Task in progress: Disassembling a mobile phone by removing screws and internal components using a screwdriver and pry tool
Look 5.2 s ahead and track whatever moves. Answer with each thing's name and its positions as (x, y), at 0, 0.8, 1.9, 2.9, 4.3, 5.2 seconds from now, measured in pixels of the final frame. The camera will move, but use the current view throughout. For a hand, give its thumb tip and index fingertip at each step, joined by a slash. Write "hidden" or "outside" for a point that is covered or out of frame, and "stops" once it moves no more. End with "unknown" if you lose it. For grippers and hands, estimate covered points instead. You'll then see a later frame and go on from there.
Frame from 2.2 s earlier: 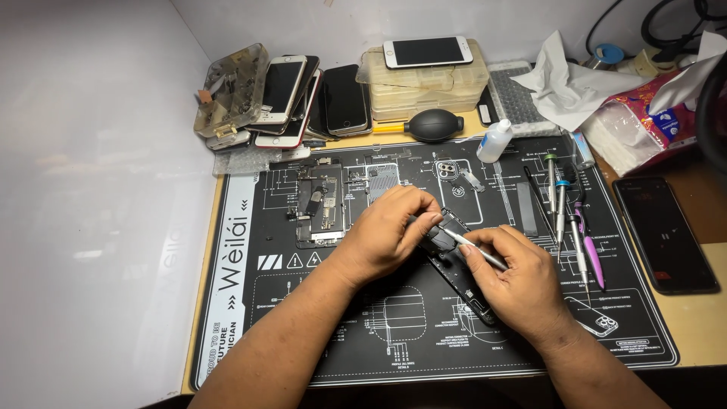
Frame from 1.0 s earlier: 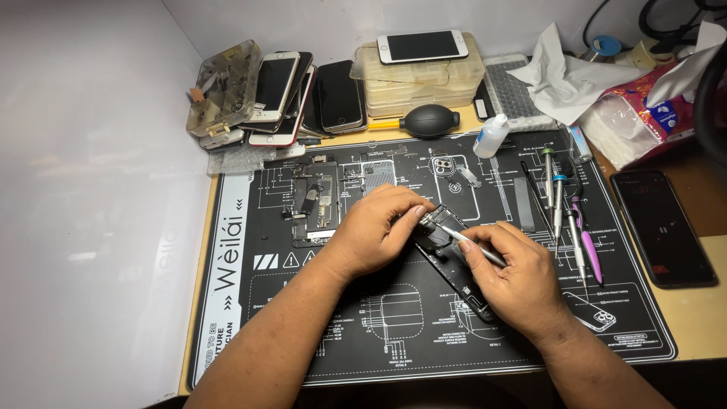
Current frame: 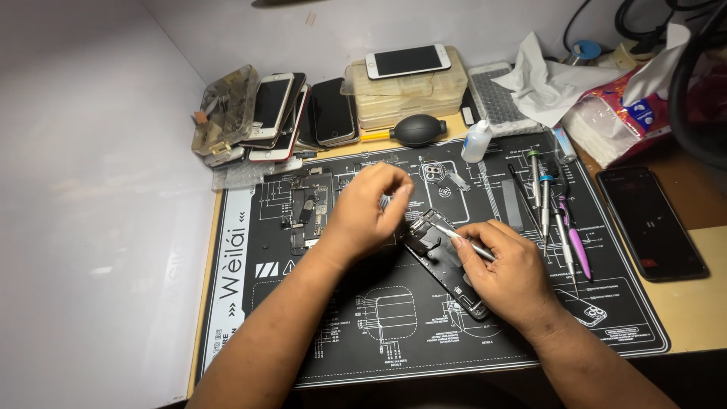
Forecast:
silver screwdriver with red cap: (468, 244) (482, 242) (479, 241) (480, 239) (495, 194) (502, 198)
left hand: (409, 189)/(410, 189) (407, 171)/(408, 169) (427, 216)/(429, 214) (428, 215)/(425, 215) (389, 222)/(391, 213) (420, 248)/(399, 235)
right hand: (458, 235)/(455, 235) (464, 231)/(464, 230) (463, 230)/(455, 233) (466, 228)/(457, 231) (489, 195)/(484, 188) (501, 195)/(503, 183)

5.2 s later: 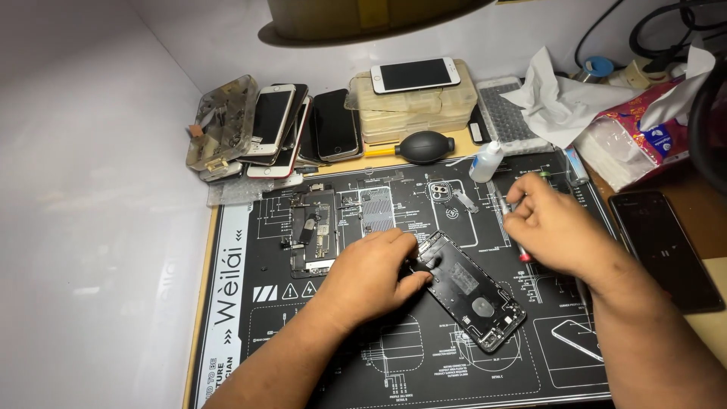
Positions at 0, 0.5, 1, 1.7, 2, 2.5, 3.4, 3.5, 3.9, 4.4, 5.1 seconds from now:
opened phone housing: (469, 291) (469, 291) (472, 292) (462, 280) (460, 288) (452, 298) (440, 306) stops
silver screwdriver with red cap: (512, 227) (510, 258) (507, 249) stops
black tweezers: (527, 205) (527, 205) (527, 205) (527, 205) (527, 205) (542, 202) (479, 245) (471, 259) (467, 286) (472, 286) (465, 287)
left hand: (427, 277)/(404, 263) (420, 263)/(405, 265) (419, 264)/(403, 266) (414, 252)/(397, 254) (417, 262)/(406, 261) (402, 272)/(406, 270) (409, 278)/(409, 272) (410, 277)/(408, 273) (412, 271)/(405, 269) stops
right hand: (510, 221)/(512, 208) (503, 248)/(497, 242) (509, 231)/(501, 233) (533, 228)/(536, 209) (531, 231)/(535, 200) (540, 218)/(542, 186) (475, 261)/(474, 254) (473, 283)/(465, 270) (482, 313)/(465, 298) (498, 309)/(474, 297) (490, 318)/(470, 304)

